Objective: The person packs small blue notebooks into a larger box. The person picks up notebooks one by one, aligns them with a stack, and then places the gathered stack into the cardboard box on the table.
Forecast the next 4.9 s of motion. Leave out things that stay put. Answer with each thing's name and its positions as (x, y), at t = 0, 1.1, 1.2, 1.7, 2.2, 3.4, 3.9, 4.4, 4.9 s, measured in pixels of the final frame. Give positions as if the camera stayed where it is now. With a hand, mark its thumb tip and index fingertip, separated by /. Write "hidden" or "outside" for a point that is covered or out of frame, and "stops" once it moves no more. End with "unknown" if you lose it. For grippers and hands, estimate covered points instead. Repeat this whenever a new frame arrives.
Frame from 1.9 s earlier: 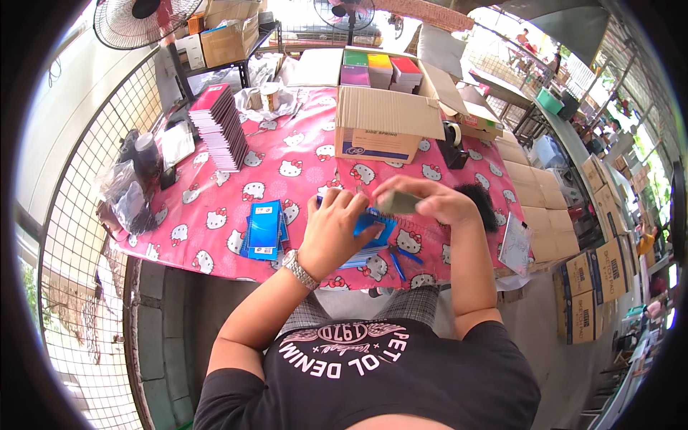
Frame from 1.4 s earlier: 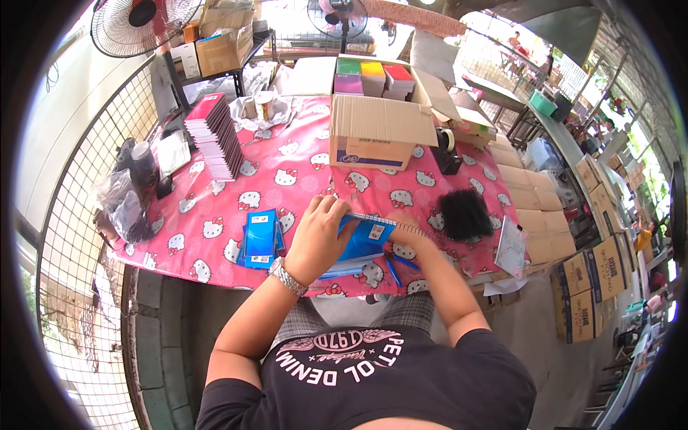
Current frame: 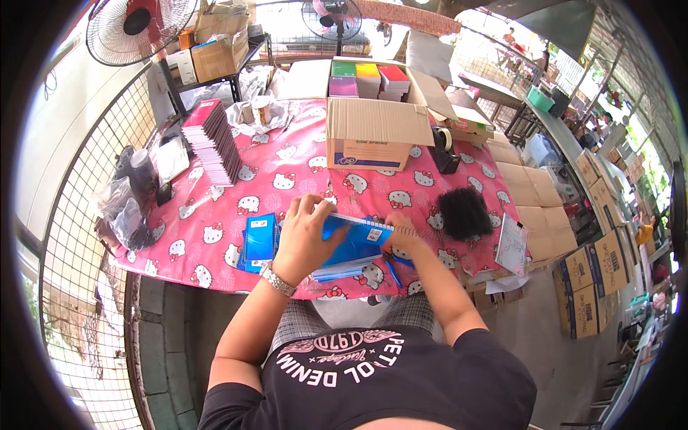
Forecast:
dark green rubber pad: hidden (385, 209) (385, 211) (383, 225) stops
blue-handled pliers: (394, 266) (394, 266) (394, 266) (394, 246) (345, 243) (392, 270) stops
small blue notebook: (355, 236) (347, 235) (345, 228) (338, 218) (333, 201) (247, 241) stops
small blue notebook: hidden hidden (328, 250) (328, 250) (328, 250) (328, 250) (330, 241) (315, 221) (335, 225)
black spiral coil: (374, 223) (372, 218) (356, 208) (347, 201) (342, 194) hidden hidden hidden hidden
left hand: (341, 227)/(334, 210) (341, 221)/(331, 205) (336, 214)/(326, 203) (327, 211)/(322, 206) (317, 221)/(316, 208) (326, 208)/(321, 209) (352, 219)/(338, 227) (321, 192)/(315, 189) (333, 232)/(296, 203)
right hand: (376, 235)/(385, 223) (377, 218)/(387, 208) (378, 236)/(390, 217) (387, 253)/(399, 225) (340, 257)/(339, 228) (396, 221)/(393, 206) (366, 253)/(365, 229) (364, 249)/(370, 215) (368, 225)/(370, 211)

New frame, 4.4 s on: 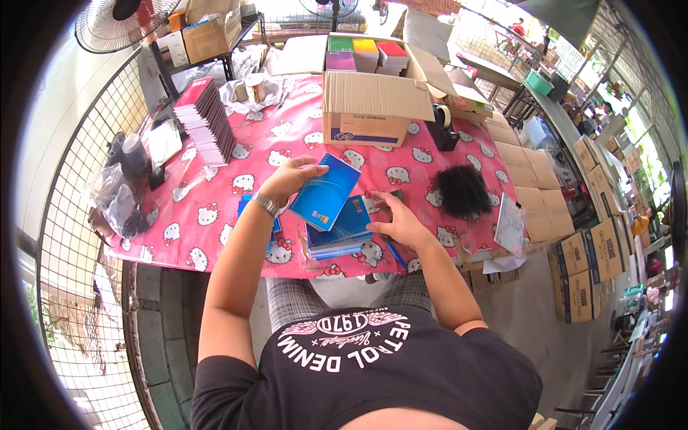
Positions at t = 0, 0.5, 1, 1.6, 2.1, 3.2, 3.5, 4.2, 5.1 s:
dark green rubber pad: (396, 197) (396, 197) (396, 197) (396, 197) (396, 197) (396, 197) (384, 195) (397, 180) (389, 161)
small blue notebook: (325, 191) (349, 195) (351, 198) (346, 190) (344, 187) (334, 193) (337, 193) (365, 202) (364, 194)
black spiral coil: hidden hidden hidden hidden (398, 198) (398, 208) (390, 204) (371, 197) (381, 186)
left hand: (325, 166)/(319, 164) (338, 207)/(300, 177) (338, 213)/(348, 204) (357, 200)/(353, 187) (373, 202)/(359, 194) (358, 207)/(356, 195) (349, 207)/(339, 188) (331, 194)/(327, 178) (331, 191)/(327, 177)
right hand: (368, 225)/(374, 191) (374, 201)/(375, 187) (417, 168)/(407, 167) (393, 189)/(385, 170) (383, 194)/(380, 187) (384, 172)/(376, 165) (373, 205)/(380, 194) (385, 199)/(365, 178) (374, 165)/(344, 156)

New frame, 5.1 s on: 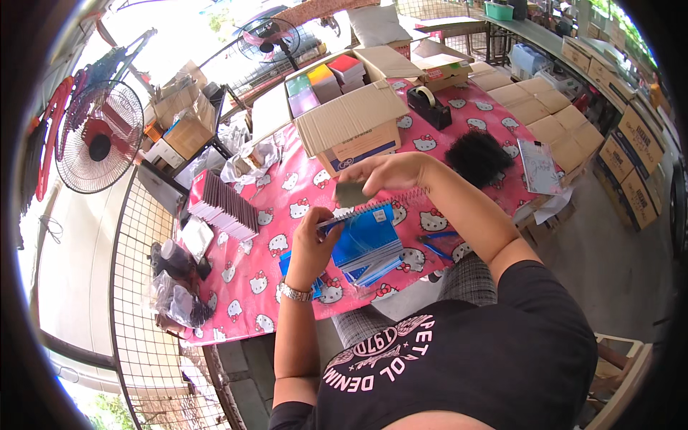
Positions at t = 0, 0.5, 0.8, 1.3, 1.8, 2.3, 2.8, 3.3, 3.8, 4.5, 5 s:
dark green rubber pad: (351, 192) (351, 190) (362, 179) (350, 186) (365, 167) (421, 207) (421, 207) (421, 207) (421, 207) hidden hidden
blue-handled pliers: (433, 242) (433, 242) (433, 242) (433, 242) (433, 242) (436, 242) (352, 236) (387, 224) (429, 247) stops
small blue notebook: (360, 223) (360, 223) (362, 219) (364, 219) (367, 210) (363, 217) (365, 212) (296, 225) (300, 263) stops
small blue notebook: (363, 242) (363, 242) (363, 242) (363, 242) (363, 242) (363, 242) (363, 242) (363, 242) (363, 242) (372, 228) (354, 227)
black spiral coil: (382, 202) (364, 211) (382, 201) (379, 203) (364, 199) (364, 196) (364, 202) hidden hidden hidden hidden
left hand: (339, 227)/(330, 217) (339, 221)/(332, 209) (338, 221)/(333, 211) (339, 217)/(333, 208) (337, 210)/(329, 203) (336, 217)/(329, 209) (336, 226)/(333, 218) (281, 251)/(278, 250) (286, 279)/(275, 282) (354, 230)/(357, 219) (366, 222)/(360, 213)
right hand: (360, 191)/(334, 193) (354, 187)/(334, 192) (371, 169)/(342, 179) (354, 174)/(335, 182) (366, 178)/(362, 172) (434, 249)/(438, 230) (355, 249)/(353, 220) (381, 238)/(379, 217) (438, 189)/(442, 183) (401, 206)/(390, 195) (391, 211)/(383, 203)

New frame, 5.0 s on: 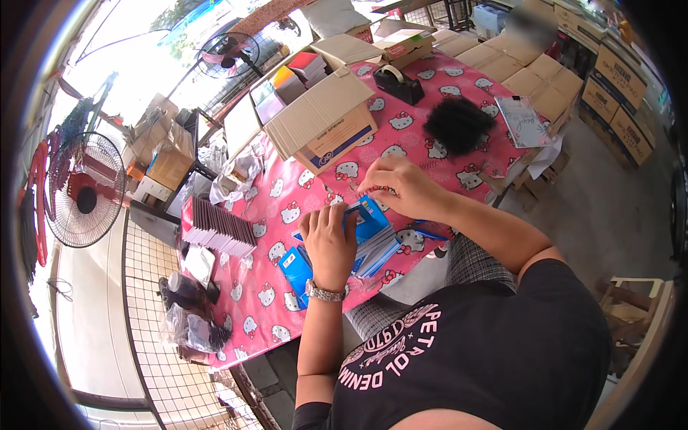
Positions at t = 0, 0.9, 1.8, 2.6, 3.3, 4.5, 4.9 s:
dark green rubber pad: hidden (405, 193) (346, 183) (407, 179) stops
blue-handled pliers: (426, 229) (426, 229) (426, 229) (426, 229) (340, 228) (425, 222) (425, 222)
small blue notebook: (333, 221) (343, 220) (346, 218) (345, 209) (347, 198) (296, 272) (296, 272)
black spiral coil: (380, 190) (395, 202) (372, 194) (338, 197) (341, 193) hidden hidden
left hand: (352, 213)/(344, 205) (357, 219)/(343, 211) (330, 221)/(318, 210) (314, 216)/(309, 211) (317, 223)/(317, 216) (282, 241)/(276, 233) (366, 249)/(365, 234)
right hand: (374, 197)/(364, 190) (407, 200)/(404, 186) (351, 193)/(338, 192) (403, 204)/(402, 179) (341, 239)/(332, 214) (437, 152)/(439, 146) (413, 147)/(404, 137)

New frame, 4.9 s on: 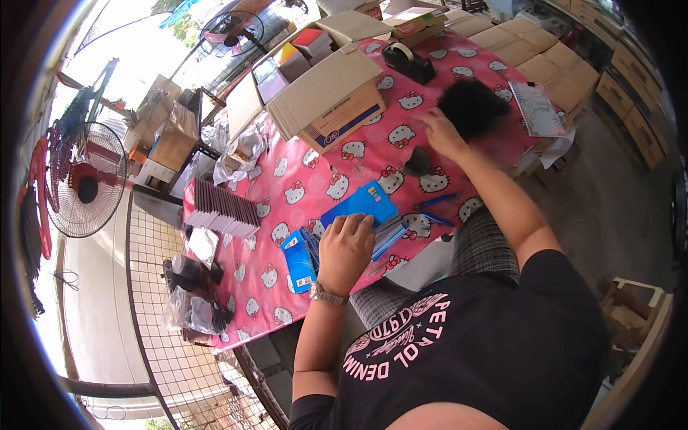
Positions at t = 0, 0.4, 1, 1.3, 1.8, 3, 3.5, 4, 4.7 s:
dark green rubber pad: (417, 162) (417, 162) (417, 162) (401, 157) (372, 149) (349, 180) (331, 186) (416, 162) (423, 159)
blue-handled pliers: (432, 209) (432, 209) (432, 209) (432, 209) (432, 209) (432, 209) (432, 209) (432, 209) (349, 223)
small blue notebook: (359, 209) (344, 214) (345, 207) (345, 209) (348, 209) (355, 202) (356, 202) (348, 198) (347, 189)
black spiral coil: hidden (384, 175) (382, 186) (383, 193) (383, 190) (364, 187) (356, 190) (342, 185) (343, 178)
left hand: (371, 234)/(371, 220) (343, 207)/(341, 196) (364, 200)/(354, 189) (362, 202)/(355, 192) (353, 207)/(337, 196) (335, 208)/(323, 199) (333, 204)/(319, 196) (319, 204)/(314, 200) (321, 216)/(318, 206)
right hand: (424, 129)/(415, 118) (379, 178)/(369, 174) (374, 183)/(360, 169) (372, 185)/(361, 175) (374, 155)/(369, 157) (340, 172)/(329, 178) (327, 186)/(316, 185) (409, 185)/(414, 158) (355, 237)/(344, 205)

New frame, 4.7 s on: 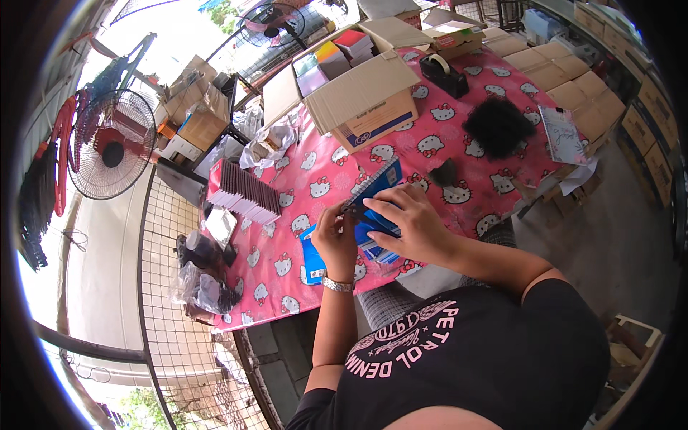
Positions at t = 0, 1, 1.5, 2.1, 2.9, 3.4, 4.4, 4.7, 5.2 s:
dark green rubber pad: (443, 173) (443, 173) (443, 173) (443, 173) (443, 173) (443, 173) (443, 173) (430, 176) (408, 180)
blue-handled pliers: (376, 218) (447, 221) (462, 218) stops
small blue notebook: (375, 188) (319, 249) stops
small blue notebook: (369, 230) (369, 230) (395, 203) (382, 203) (379, 204) (376, 204) (394, 200) (403, 199) (390, 204)
black spiral coil: hidden hidden hidden (420, 175) (415, 188) (416, 197) (418, 193) (435, 176) (416, 204)
left hand: (345, 212)/(343, 202) (302, 265)/(296, 267) (397, 234)/(397, 222) (371, 206)/(374, 195) (381, 207)/(379, 198) (381, 205)/(379, 198) (390, 206)/(384, 194) (389, 204)/(386, 197) (387, 209)/(371, 200)
right hand: (376, 235)/(370, 203) (447, 202)/(448, 191) (476, 150)/(476, 144) (415, 179)/(405, 171) (416, 191)/(406, 186) (413, 196)/(401, 194) (404, 188)/(388, 177) (424, 167)/(425, 157) (409, 186)/(381, 181)

